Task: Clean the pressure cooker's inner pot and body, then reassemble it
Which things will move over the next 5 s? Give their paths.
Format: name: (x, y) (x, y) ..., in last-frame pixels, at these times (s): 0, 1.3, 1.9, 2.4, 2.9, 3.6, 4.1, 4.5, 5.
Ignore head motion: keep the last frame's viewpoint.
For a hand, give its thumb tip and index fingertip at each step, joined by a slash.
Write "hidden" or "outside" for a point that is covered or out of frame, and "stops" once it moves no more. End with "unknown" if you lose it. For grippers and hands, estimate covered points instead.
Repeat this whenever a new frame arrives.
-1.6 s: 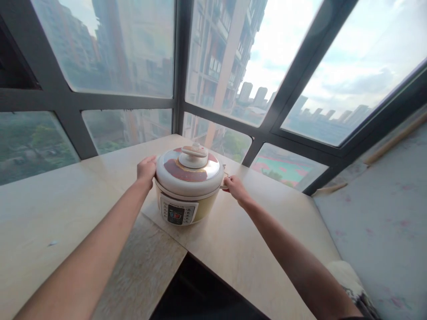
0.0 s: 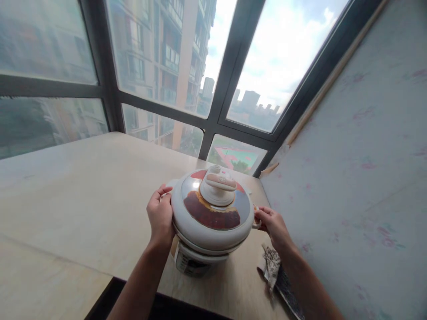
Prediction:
left hand: (172, 194)/(169, 191) (167, 194)/(162, 196) (163, 196)/(160, 194) (178, 180)/(172, 179) (172, 182)/(173, 180) stops
right hand: (253, 213)/(250, 211) (253, 211)/(249, 222) (253, 214)/(251, 222) (256, 213)/(252, 212) (229, 187)/(227, 172) (205, 184)/(207, 175) stops

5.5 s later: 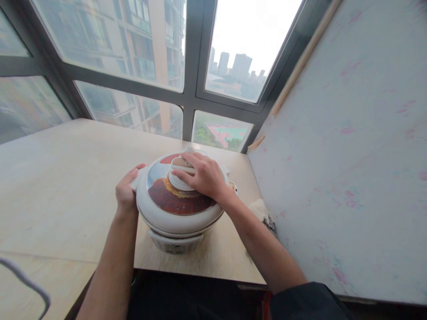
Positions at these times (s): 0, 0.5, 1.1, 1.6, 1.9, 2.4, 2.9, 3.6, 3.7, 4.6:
pressure cooker body: (179, 231) (180, 232) (180, 233) (179, 232) (177, 227) (179, 217) (179, 213) (180, 208) stops
white and red cooker lid: (181, 189) (181, 189) (183, 190) (180, 190) (182, 176) (213, 121) (224, 153) (227, 167) (228, 168) (225, 170)
left hand: (138, 171)/(144, 167) (139, 171)/(143, 166) (139, 171)/(144, 167) (139, 172)/(144, 167) (137, 172)/(145, 169) (135, 178)/(146, 176) unknown
right hand: (172, 172)/(177, 160) (171, 171)/(178, 160) (173, 166)/(187, 162) (171, 167)/(187, 161) (176, 149)/(192, 153) (218, 108)/(223, 119) (224, 140)/(230, 142) (226, 156)/(232, 158) (226, 156)/(232, 159) (223, 163)/(226, 160)

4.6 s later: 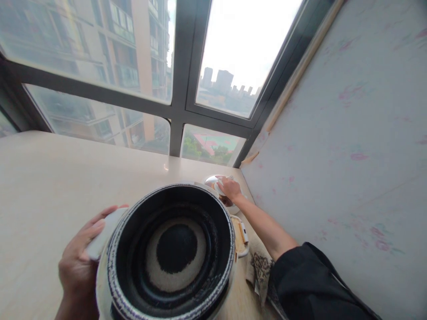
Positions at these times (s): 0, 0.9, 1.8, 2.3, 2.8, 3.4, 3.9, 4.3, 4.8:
pressure cooker body: (168, 272) (171, 289) (150, 301) (94, 287) (77, 305) (85, 306) stops
black and copper inner pot: (171, 252) (173, 255) (151, 265) (91, 244) (66, 263) hidden (321, 284) (265, 297) outside
left hand: (106, 217)/(116, 210) (100, 230)/(108, 215) (74, 259)/(67, 244) (11, 234)/(1, 228) outside unknown
right hand: (218, 183)/(222, 179) (238, 207)/(226, 204) (219, 226)/(219, 205) (170, 219)/(182, 197) (166, 224)/(158, 205) (186, 215)/(171, 181) (336, 260)/(322, 214) (295, 300)/(289, 254) outside/(267, 270)

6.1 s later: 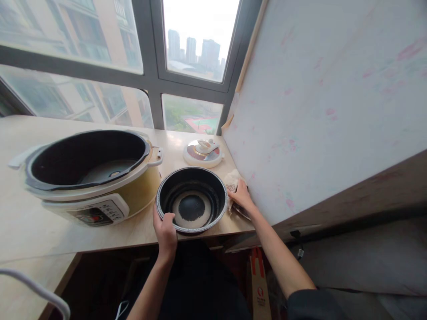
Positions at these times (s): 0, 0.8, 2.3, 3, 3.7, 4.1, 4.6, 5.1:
white and gray cloth: hidden (245, 186) (193, 219) (209, 193) (179, 205) (176, 193) (215, 189) (216, 213)
left hand: (171, 211)/(161, 195) (173, 207)/(170, 193) (173, 209)/(167, 193) (175, 210)/(167, 191) (164, 205)/(168, 191) (169, 204)/(167, 189) (167, 203)/(170, 191) (167, 204)/(167, 193)

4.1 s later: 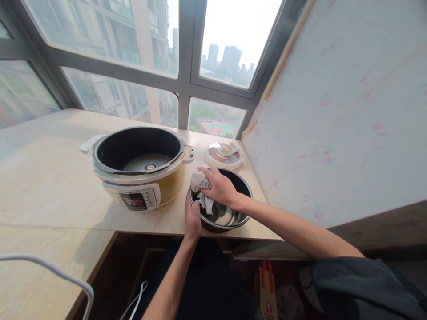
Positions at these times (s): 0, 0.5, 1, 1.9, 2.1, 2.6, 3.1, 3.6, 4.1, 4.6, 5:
white and gray cloth: (204, 189) (238, 191) (242, 214) (205, 193) (204, 192) (212, 210) (211, 195) (222, 221) (222, 206) (222, 222) (236, 202)
left hand: (197, 199)/(194, 185) (196, 198)/(197, 187) (195, 199)/(195, 189) (191, 200)/(192, 189) (192, 200)/(192, 189) (189, 202)/(192, 190) (198, 202)/(190, 186) stops
right hand: (204, 188)/(198, 168) (244, 179)/(241, 173) (248, 212)/(239, 206) (203, 190)/(198, 184) (203, 190)/(199, 182) (218, 214)/(200, 203) (219, 193)/(214, 184) (221, 218)/(206, 214) (216, 195)/(214, 195) (199, 206)/(197, 207) (223, 203)/(225, 207)

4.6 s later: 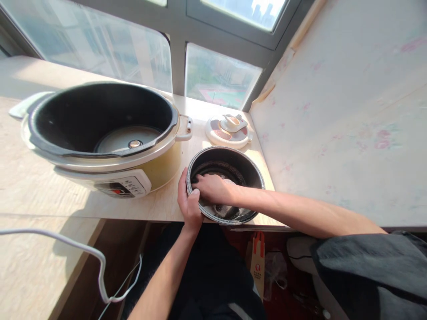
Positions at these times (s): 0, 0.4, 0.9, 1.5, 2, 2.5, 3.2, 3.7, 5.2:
black and copper inner pot: (225, 186) (227, 187) (228, 190) (231, 194) (237, 185) (237, 185) (237, 185) (235, 181) (278, 188)
white and gray cloth: (223, 209) (241, 187) (240, 204) (253, 189) (261, 202) (196, 212) (174, 210) (190, 194) (214, 214)
left hand: (195, 190)/(188, 169) (197, 190)/(189, 169) (198, 188)/(192, 170) (202, 186)/(195, 171) (187, 200)/(181, 180) unknown
right hand: (198, 192)/(195, 192) (225, 188)/(227, 192) (240, 196)/(230, 196) (271, 187)/(265, 163) (269, 204)/(275, 183) (189, 247)/(187, 215) (259, 191)/(285, 170) (251, 190)/(258, 175) (278, 204)/(261, 201)

